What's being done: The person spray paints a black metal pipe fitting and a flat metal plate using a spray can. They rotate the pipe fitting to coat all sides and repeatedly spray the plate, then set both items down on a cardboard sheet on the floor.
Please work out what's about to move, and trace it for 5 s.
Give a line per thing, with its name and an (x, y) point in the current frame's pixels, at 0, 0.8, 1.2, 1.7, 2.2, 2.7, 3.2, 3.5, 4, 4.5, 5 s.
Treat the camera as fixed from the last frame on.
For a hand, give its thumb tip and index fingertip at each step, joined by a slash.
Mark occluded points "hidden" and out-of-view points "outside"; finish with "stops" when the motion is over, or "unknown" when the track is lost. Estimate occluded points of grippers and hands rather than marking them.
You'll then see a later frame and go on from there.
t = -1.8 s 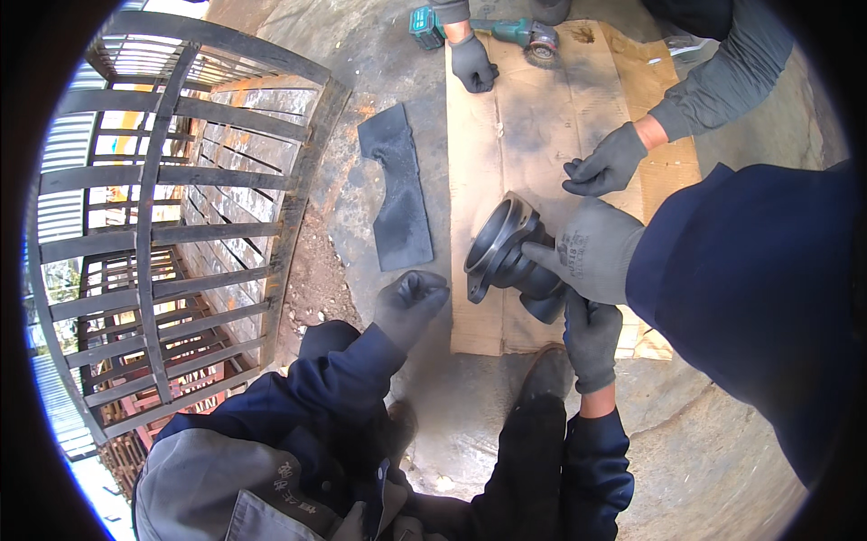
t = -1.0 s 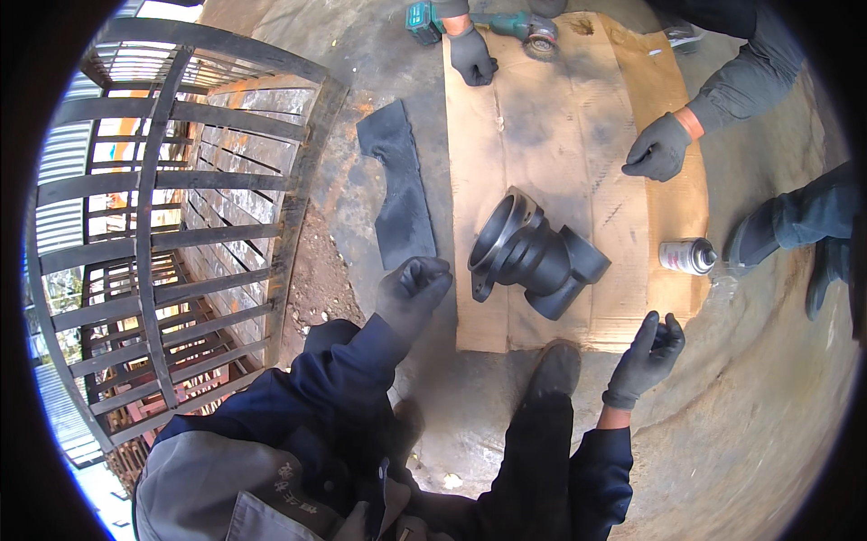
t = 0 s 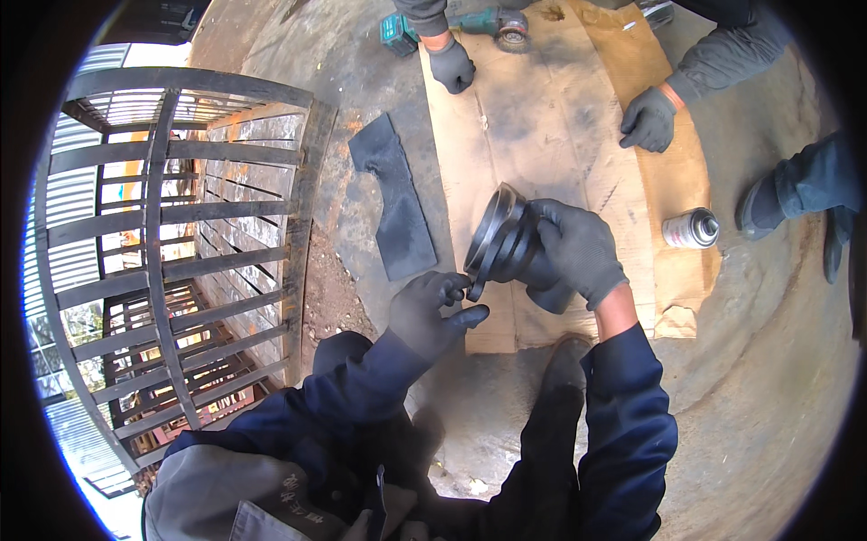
spray paint can: (690, 230) (690, 230) (690, 230) (690, 230) (650, 286) (602, 346) (598, 355) (599, 356) (591, 364) (575, 335) (554, 326)
flat black notched plate: (396, 196) (396, 196) (396, 196) (396, 196) (396, 196) (396, 196) (396, 196) (381, 181) (473, 175) (511, 187) (514, 190)
left hand: (480, 309)/(464, 282) (479, 296)/(468, 278) (476, 292)/(466, 274) (478, 290)/(468, 274) (481, 296)/(465, 276) (415, 242)/(399, 230) (412, 241)/(422, 255) (394, 229)/(392, 236) (441, 299)/(441, 283) (459, 310)/(467, 283) (461, 312)/(471, 281)
right hand: (545, 222)/(535, 207) (570, 214)/(562, 206) (561, 224)/(555, 210) (677, 252)/(735, 257) (660, 256)/(704, 219) (617, 308)/(645, 268) (616, 322)/(641, 282) (610, 329)/(644, 284) (607, 334)/(635, 280) (547, 334)/(580, 286) (527, 325)/(553, 277)

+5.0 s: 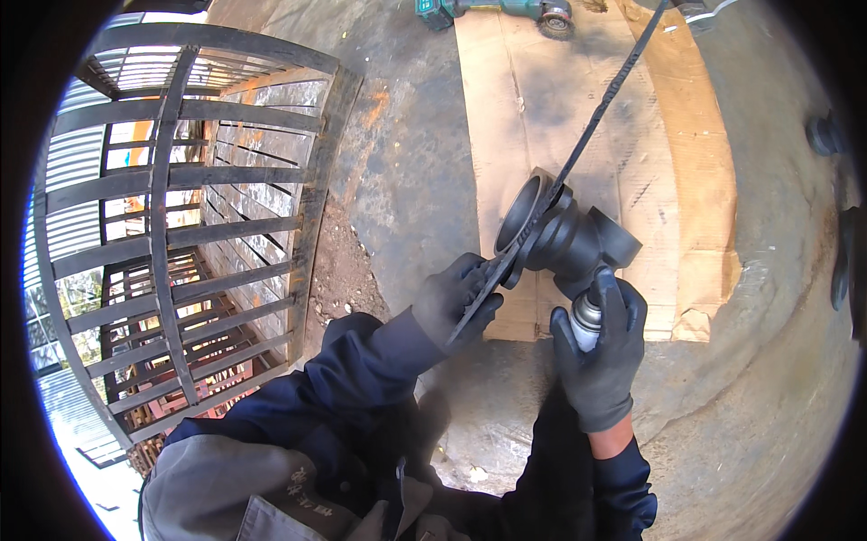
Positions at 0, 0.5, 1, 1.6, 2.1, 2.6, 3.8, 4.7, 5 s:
spray paint can: (588, 319) (576, 310) (598, 330) (596, 364) (603, 384) (592, 360) (644, 192) (616, 186) (598, 144)
flat black notched plate: (562, 176) (565, 176) (566, 174) (566, 172) (557, 176) (563, 173) (427, 170) stops
left hand: (492, 298)/(506, 266) (491, 300)/(512, 266) (489, 283)/(518, 254) (494, 293)/(511, 262) (488, 298)/(508, 259) (494, 296)/(510, 257) (429, 247)/(435, 250) (493, 225)/(491, 203) (493, 230)/(488, 203)
right hand: (562, 316)/(598, 269) (560, 307)/(582, 263) (574, 326)/(603, 288) (587, 356)/(613, 318) (601, 370)/(630, 337) (575, 359)/(604, 320) (646, 153)/(690, 122) (620, 138)/(662, 131) (612, 100)/(661, 98)

